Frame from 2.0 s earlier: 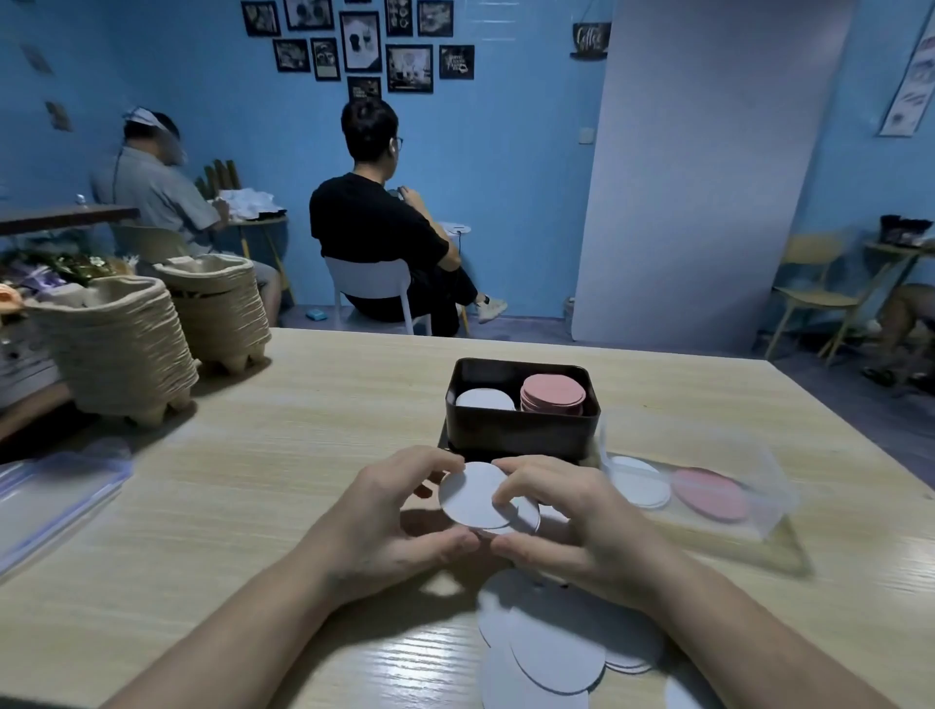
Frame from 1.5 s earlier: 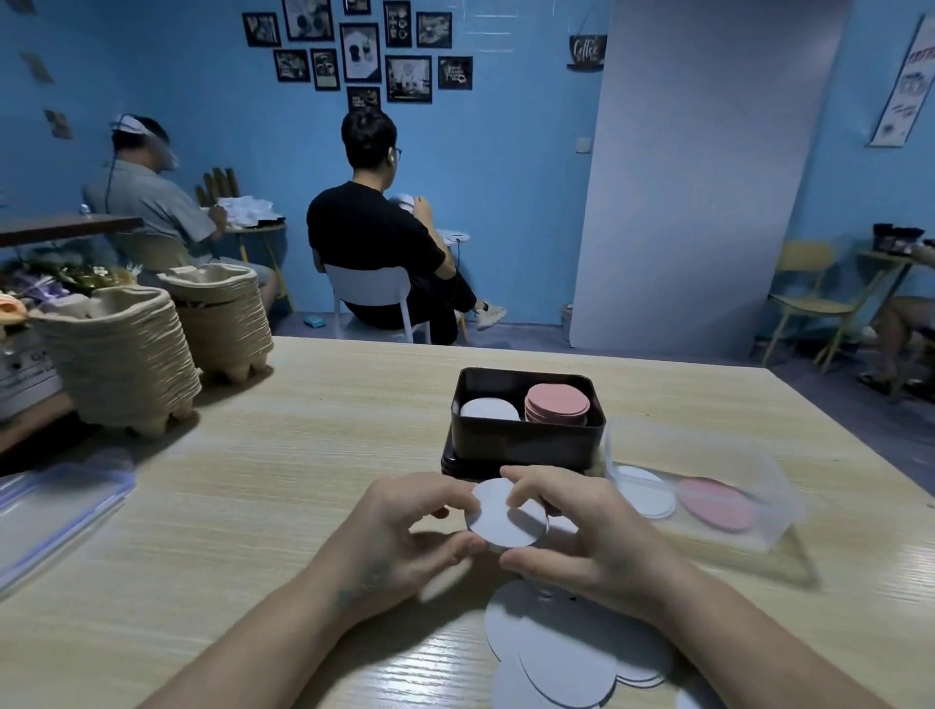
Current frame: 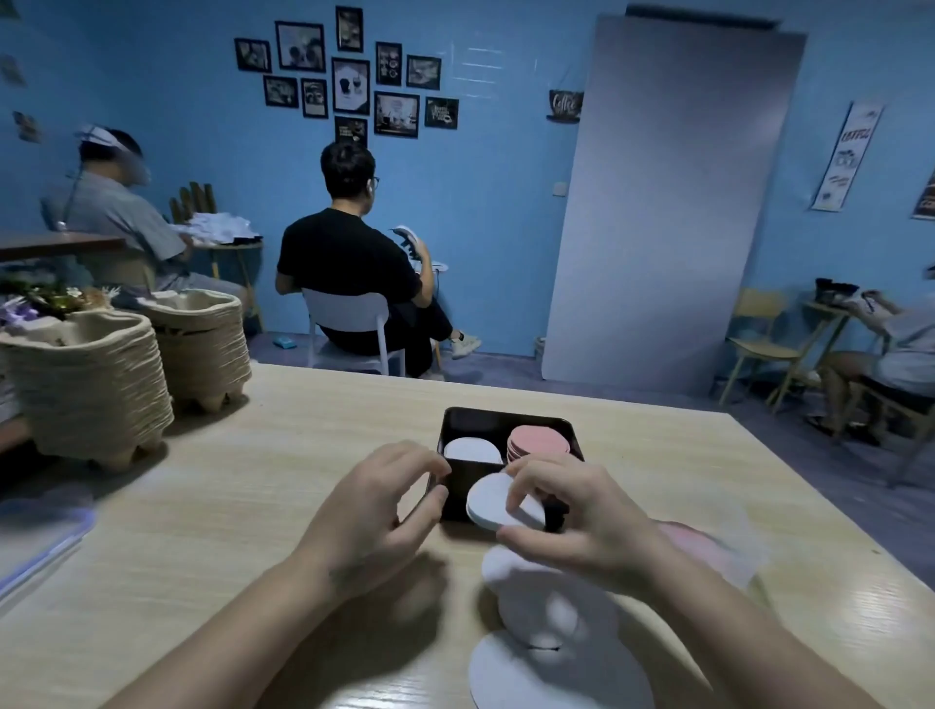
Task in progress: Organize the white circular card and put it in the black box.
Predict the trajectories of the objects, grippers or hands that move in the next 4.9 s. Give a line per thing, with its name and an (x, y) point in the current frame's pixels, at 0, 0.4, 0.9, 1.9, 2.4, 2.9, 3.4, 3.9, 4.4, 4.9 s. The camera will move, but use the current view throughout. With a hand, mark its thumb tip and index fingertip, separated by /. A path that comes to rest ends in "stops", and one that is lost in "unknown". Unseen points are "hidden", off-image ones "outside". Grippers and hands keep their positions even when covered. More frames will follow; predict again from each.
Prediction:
small stack of white round cards: (504, 503) (494, 417) (472, 436) (476, 446) stops
white round card: (536, 611) (536, 611) (536, 611) (536, 611) (528, 591) (531, 578) (562, 578) stops
white round card: hidden hidden hidden hidden hidden hidden (510, 574) (505, 572) (501, 575) (491, 569)
left hand: (439, 488)/(446, 479) (431, 489)/(454, 456) (420, 500)/(453, 450) (511, 587)/(535, 552) (530, 630)/(523, 567) (538, 606)/(528, 553) (497, 579)/(516, 547) (524, 610)/(520, 540) (507, 603)/(501, 542) (494, 591)/(484, 529)
right hand: (503, 532)/(520, 513) (490, 435)/(513, 424) (458, 453)/(481, 438) (555, 554)/(550, 556) (567, 569)/(562, 573) (540, 621)/(543, 577) (563, 617)/(574, 577) (558, 620)/(568, 575) stops

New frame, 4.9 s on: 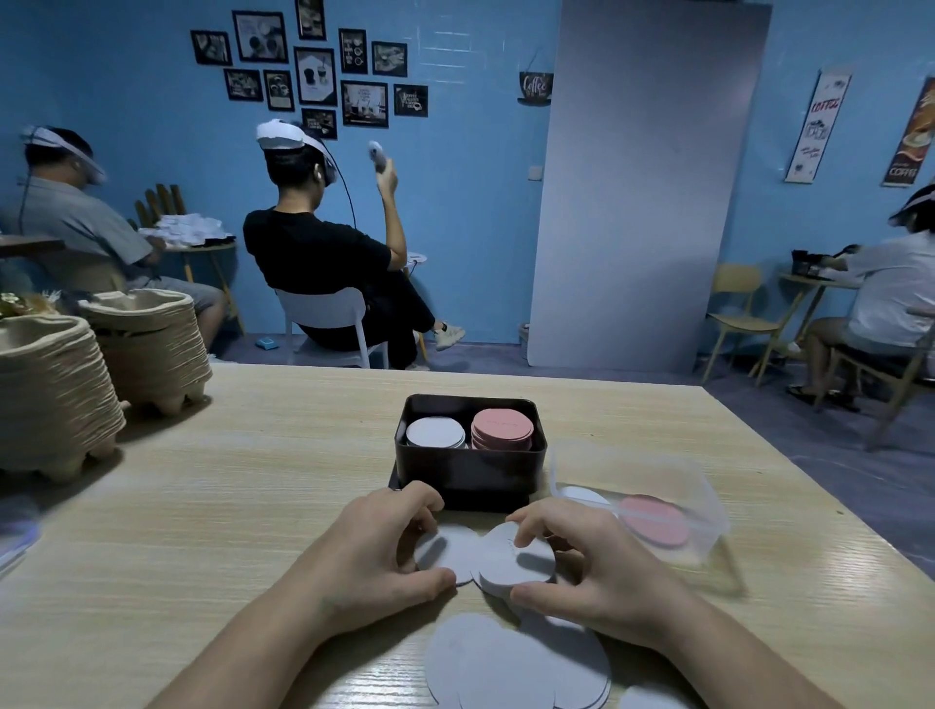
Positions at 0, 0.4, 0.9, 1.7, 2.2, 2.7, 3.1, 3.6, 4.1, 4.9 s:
white round card: (449, 554) (443, 555) (463, 541) (494, 533) (494, 538) (516, 548) (537, 557) (537, 568) (538, 567) (550, 564)
white round card: hidden hidden hidden hidden hidden hidden (488, 564) (483, 563) (472, 540) (506, 543)
left hand: (452, 576)/(442, 515) (462, 582)/(452, 519) (478, 572)/(459, 515) (482, 568)/(474, 536) (484, 566)/(475, 535) (487, 569)/(481, 535) (486, 582)/(485, 543) (494, 591)/(491, 538) (472, 566)/(461, 529) (486, 577)/(484, 531)
right hand: (515, 595)/(523, 547) (513, 595)/(521, 546) (505, 582)/(504, 533) (507, 562)/(504, 537) (500, 581)/(499, 549) (517, 584)/(522, 566) (539, 599)/(548, 577) (537, 614)/(547, 585) (534, 613)/(548, 578) (521, 581)/(531, 565)

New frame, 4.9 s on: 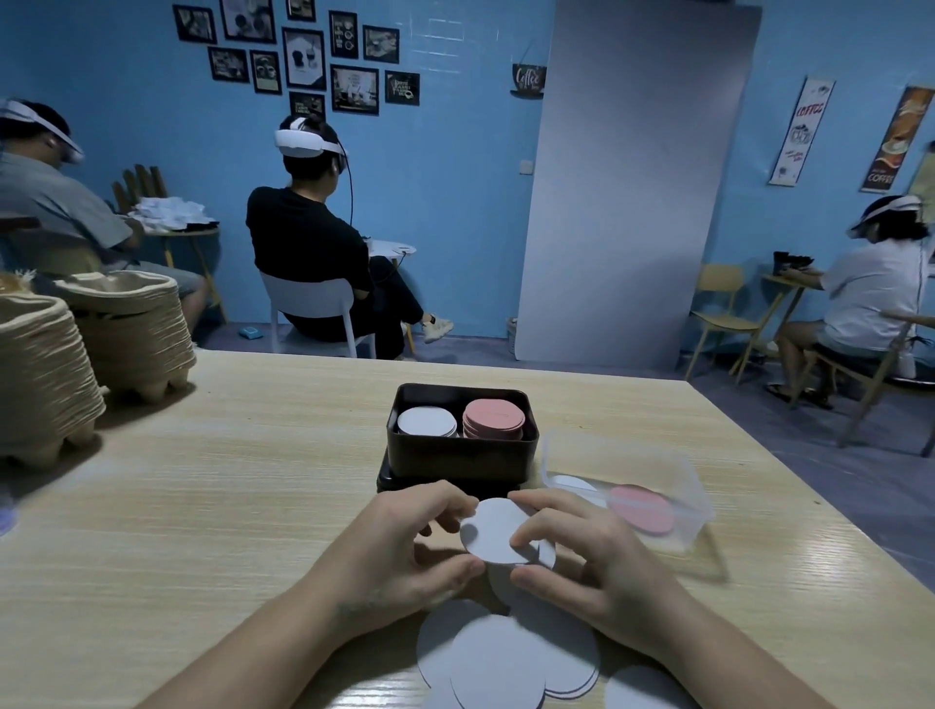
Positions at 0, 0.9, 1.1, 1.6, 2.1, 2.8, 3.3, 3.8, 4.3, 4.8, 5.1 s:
white round card: (498, 531) (510, 544) (510, 546) (556, 570) (580, 620) (535, 631) hidden hidden hidden hidden hidden
white round card: (498, 665) (498, 665) (498, 665) (495, 664) (480, 628) (483, 607) (499, 602) (495, 603) (513, 580) (545, 620) (543, 617)
left hand: (479, 563)/(476, 519) (490, 571)/(481, 553) (492, 571)/(482, 546) (491, 632)/(485, 605) (482, 674)/(480, 607) (487, 664)/(477, 580) (470, 641)/(482, 592) (484, 658)/(466, 615) (475, 634)/(477, 591) outside/(481, 632) outside/(473, 667)
right hand: (513, 567)/(523, 552) (508, 593)/(515, 559) (506, 585)/(517, 563) (556, 613)/(570, 587) (571, 670)/(592, 641) (497, 661)/(505, 631) (507, 663)/(516, 621) (499, 668)/(514, 630) (513, 637)/(532, 611) (552, 692)/(564, 651) (551, 697)/(567, 656)

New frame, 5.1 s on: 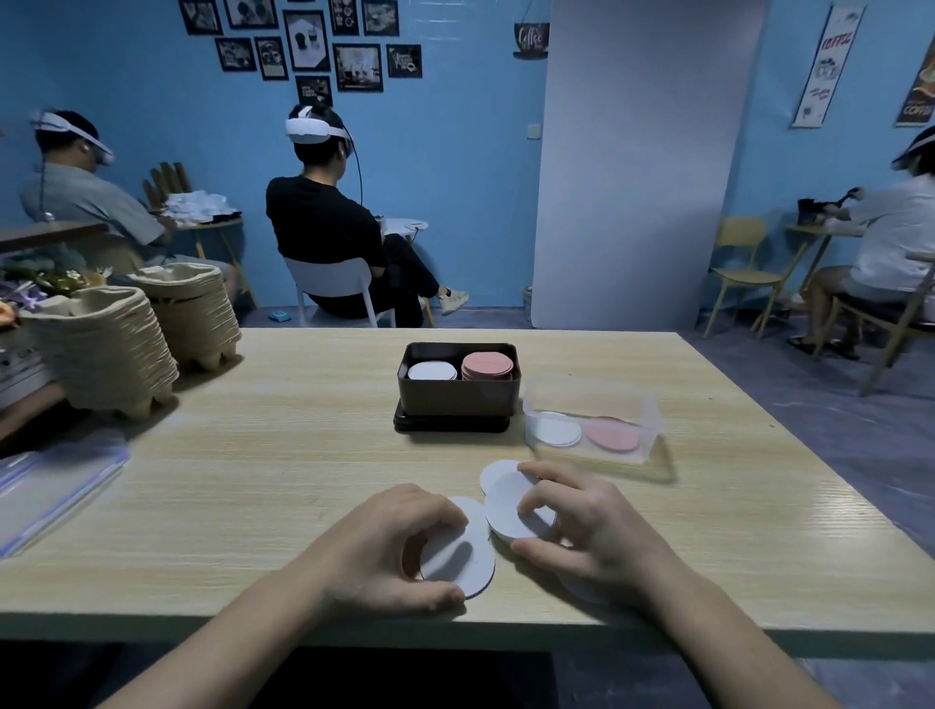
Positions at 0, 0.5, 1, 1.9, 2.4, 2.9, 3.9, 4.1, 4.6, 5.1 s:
white round card: (456, 557) (457, 497) (480, 494) (480, 506) (472, 435) (441, 349) (430, 367) stops
white round card: hidden hidden hidden hidden (465, 530) (465, 530) (465, 530) (465, 530) (461, 526) (451, 502)
white round card: hidden hidden hidden hidden (531, 524) (531, 524) (531, 524) (531, 524) (522, 522) (518, 505)
left hand: (462, 596)/(462, 530) (465, 532)/(454, 460) (459, 527)/(452, 492) (473, 540)/(461, 510) (441, 465)/(441, 433) (405, 408)/(410, 369) (413, 419)/(416, 410) (441, 464)/(445, 455) (457, 525)/(459, 491) (455, 524)/(448, 478)
right hand: (518, 548)/(533, 525) (485, 543)/(477, 491) (496, 525)/(505, 513) (476, 542)/(497, 519) (470, 465)/(487, 443) (436, 364)/(452, 352) (445, 371)/(455, 377) (471, 413)/(482, 420) (522, 520)/(525, 502) (514, 529)/(508, 479)

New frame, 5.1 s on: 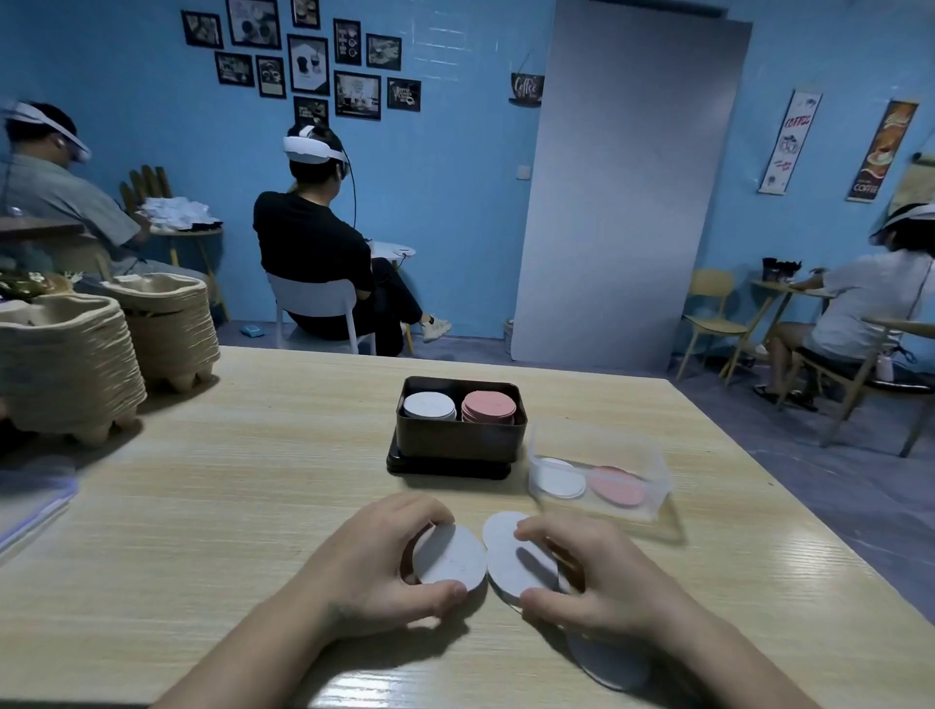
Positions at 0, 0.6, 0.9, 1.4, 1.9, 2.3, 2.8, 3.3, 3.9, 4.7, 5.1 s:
white round card: (449, 558) (453, 538) (454, 538) (463, 526) (472, 532) (499, 531) (551, 537) (553, 540) (546, 550) hidden hidden
white round card: (522, 564) (512, 546) hidden hidden hidden hidden hidden hidden hidden hidden hidden
white round card: (505, 528) hidden hidden hidden hidden hidden (506, 536) (484, 516) (513, 521) (543, 525) (540, 533)
left hand: (460, 589)/(452, 533) (465, 568)/(455, 506) (466, 573)/(455, 504) (458, 567)/(440, 534) (459, 564)/(447, 539) (463, 564)/(467, 516) (486, 553)/(514, 504) (489, 539)/(480, 501) (508, 552)/(499, 510) (520, 553)/(520, 531) (512, 559)/(511, 544)
right hand: (525, 596)/(516, 537) (466, 552)/(467, 519) (476, 544)/(471, 537) (475, 540)/(489, 532) (472, 578)/(487, 539) (495, 568)/(506, 536) (548, 572)/(563, 545) (547, 574)/(564, 546) (531, 569)/(526, 532) (538, 555)/(543, 530) (535, 571)/(542, 544)

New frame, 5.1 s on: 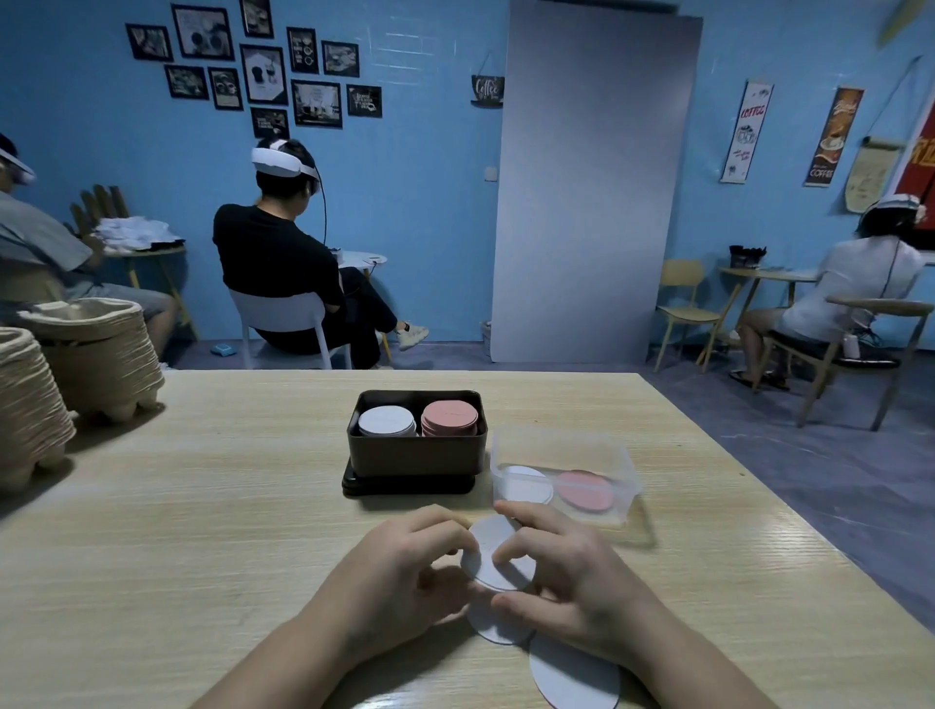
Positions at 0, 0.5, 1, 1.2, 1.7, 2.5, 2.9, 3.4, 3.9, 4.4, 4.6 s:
white round card: (498, 553) (498, 557) (531, 537) (530, 538) (533, 537) (520, 568) hidden hidden hidden hidden hidden
white round card: (500, 614) (500, 614) (502, 604) (503, 601) (473, 579) (473, 552) (491, 543) (499, 550) (499, 557) (494, 553) (487, 536)
left hand: (471, 582)/(468, 567) (470, 587)/(465, 566) (495, 629)/(491, 557) (494, 625)/(497, 560) (476, 604)/(462, 551) (485, 591)/(463, 538) (484, 586)/(469, 520) (479, 586)/(474, 538) (484, 595)/(478, 539) (483, 587)/(471, 544) (472, 568)/(466, 521)
right hand: (494, 595)/(502, 564) (491, 593)/(499, 570) (526, 576)/(532, 553) (525, 573)/(531, 551) (525, 573)/(535, 552) (497, 594)/(500, 555) (504, 576)/(517, 559) (498, 591)/(517, 562) (496, 599)/(506, 566) (486, 588)/(494, 568) (477, 567)/(484, 547)

